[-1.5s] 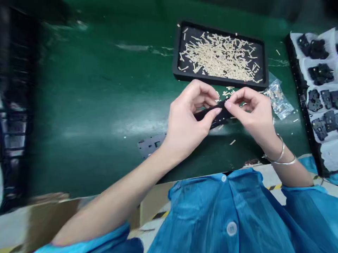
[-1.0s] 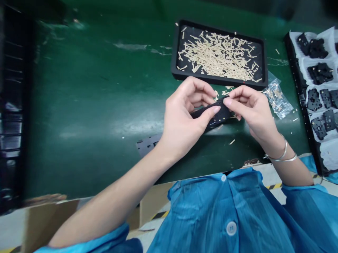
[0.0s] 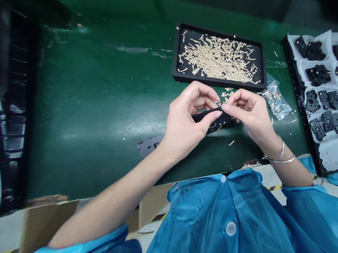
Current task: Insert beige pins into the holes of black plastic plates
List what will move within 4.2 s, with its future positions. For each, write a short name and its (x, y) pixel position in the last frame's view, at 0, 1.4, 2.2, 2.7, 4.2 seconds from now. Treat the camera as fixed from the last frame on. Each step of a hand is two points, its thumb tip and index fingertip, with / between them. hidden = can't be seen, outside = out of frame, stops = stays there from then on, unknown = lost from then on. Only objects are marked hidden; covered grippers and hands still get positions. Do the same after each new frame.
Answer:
black plastic plate with holes: (214, 119) (205, 100) (204, 101) (205, 100) (220, 116)
left hand: (230, 113)/(217, 102) (217, 100)/(205, 100) (221, 102)/(205, 97) (221, 100)/(207, 100) (224, 116)/(228, 101)
right hand: (215, 106)/(229, 109) (219, 107)/(226, 108) (219, 108)/(224, 111) (216, 111)/(225, 113) (226, 110)/(225, 119)

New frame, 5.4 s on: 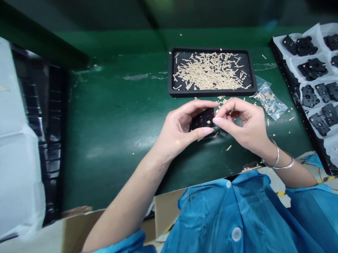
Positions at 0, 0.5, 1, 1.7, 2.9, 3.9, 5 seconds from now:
black plastic plate with holes: (203, 121) (206, 120) (211, 126) (202, 127) (202, 134) (219, 5) (219, 5)
left hand: (218, 132)/(218, 107) (216, 133)/(213, 97) (215, 140)/(217, 95) (202, 113)/(216, 99) (208, 108)/(200, 127) (180, 93)/(184, 88) (209, 116)/(213, 118)
right hand: (211, 117)/(216, 123) (209, 112)/(215, 107) (210, 114)/(211, 104) (213, 109)/(222, 118) (201, 118)/(218, 123) (242, 53)/(239, 61) (239, 113)/(237, 116)

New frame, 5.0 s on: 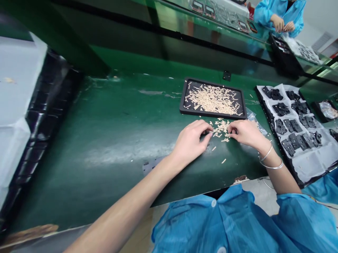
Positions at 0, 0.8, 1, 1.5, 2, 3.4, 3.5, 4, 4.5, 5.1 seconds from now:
small beige pin: hidden hidden (227, 128) (218, 130) (217, 131) (216, 130) (215, 131) (217, 132) (217, 136) (219, 138)
left hand: (210, 133)/(213, 135) (209, 132)/(212, 133) (210, 131)/(214, 131) (220, 133)/(219, 137) (215, 134)/(216, 139) (218, 131)/(217, 139) (216, 131)/(216, 140) (218, 134)/(216, 142) (218, 133)/(212, 144) (224, 141)/(212, 141)
right hand: (232, 133)/(230, 136) (231, 132)/(229, 137) (230, 131)/(228, 134) (217, 129)/(220, 131) (219, 131)/(216, 135) (219, 130)/(216, 132) (219, 131)/(216, 132) (226, 124)/(221, 127) (218, 137)/(220, 138) (217, 140)/(220, 140)

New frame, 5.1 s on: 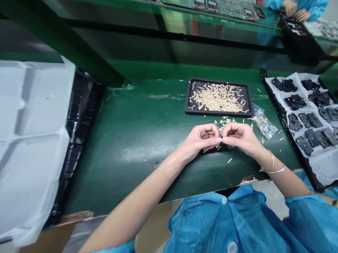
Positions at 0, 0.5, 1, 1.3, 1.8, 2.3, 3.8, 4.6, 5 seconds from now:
black plastic plate with holes: (165, 165) (165, 165) (184, 146) (214, 135) (208, 129) (218, 132) (208, 127) stops
small beige pin: (222, 138) (227, 131) (223, 141) (223, 140) (222, 138) (227, 131) (219, 136) stops
left hand: (226, 141)/(216, 141) (181, 147)/(173, 142) (187, 147)/(185, 149) (223, 125)/(217, 128) (211, 120)/(199, 125) (223, 133)/(219, 127) (211, 123)/(205, 122) stops
right hand: (219, 141)/(223, 140) (225, 134)/(229, 134) (223, 142)/(227, 142) (226, 132)/(229, 133) (220, 138)/(224, 139) (224, 130)/(230, 131) (219, 138)/(224, 139) (221, 138)/(224, 142) (219, 137)/(224, 139)

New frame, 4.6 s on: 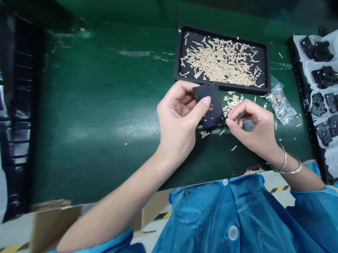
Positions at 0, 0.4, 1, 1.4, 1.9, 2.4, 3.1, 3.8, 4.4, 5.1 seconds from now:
black plastic plate with holes: (209, 106) (209, 106) (208, 106) (208, 106) (208, 106) (208, 106) (211, 106) (212, 104) (212, 101) (227, 119)
left hand: (217, 98)/(204, 97) (217, 97)/(204, 96) (218, 97)/(202, 95) (218, 100)/(205, 94) (220, 101)/(204, 94) (216, 99)/(203, 94) (220, 100)/(204, 96) (222, 100)/(204, 96) (216, 97)/(201, 94) (237, 124)/(238, 115)
right hand: (227, 121)/(232, 127) (225, 120)/(231, 123) (222, 121)/(229, 121) (220, 120)/(229, 121) (220, 121)/(228, 121) (221, 120)/(227, 122) (217, 117)/(227, 119) (221, 115)/(227, 116) (220, 131)/(228, 119) (233, 119)/(232, 122)

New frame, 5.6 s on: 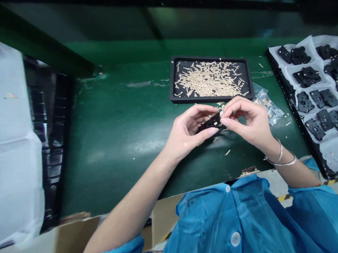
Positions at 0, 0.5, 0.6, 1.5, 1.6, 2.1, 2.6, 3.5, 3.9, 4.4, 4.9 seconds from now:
black plastic plate with holes: (210, 124) (211, 123) (211, 123) (210, 129) (209, 130) (207, 132) (204, 136) (204, 131) stops
left hand: (221, 131)/(217, 113) (224, 133)/(215, 110) (223, 133)/(213, 109) (215, 130)/(221, 106) (210, 123)/(223, 110) (211, 118)/(222, 116) (209, 120)/(217, 118) (205, 118)/(224, 112) (204, 123)/(223, 113) (204, 122)/(222, 114) (209, 119)/(220, 115)
right hand: (217, 121)/(223, 124) (214, 118)/(223, 122) (214, 119)/(223, 122) (214, 120)/(215, 121) (213, 122)/(216, 125) (214, 123)/(219, 134) (209, 134)/(212, 141) (216, 123)/(220, 126) (216, 124)/(218, 127) (216, 127)/(216, 129) (215, 125)/(213, 126)

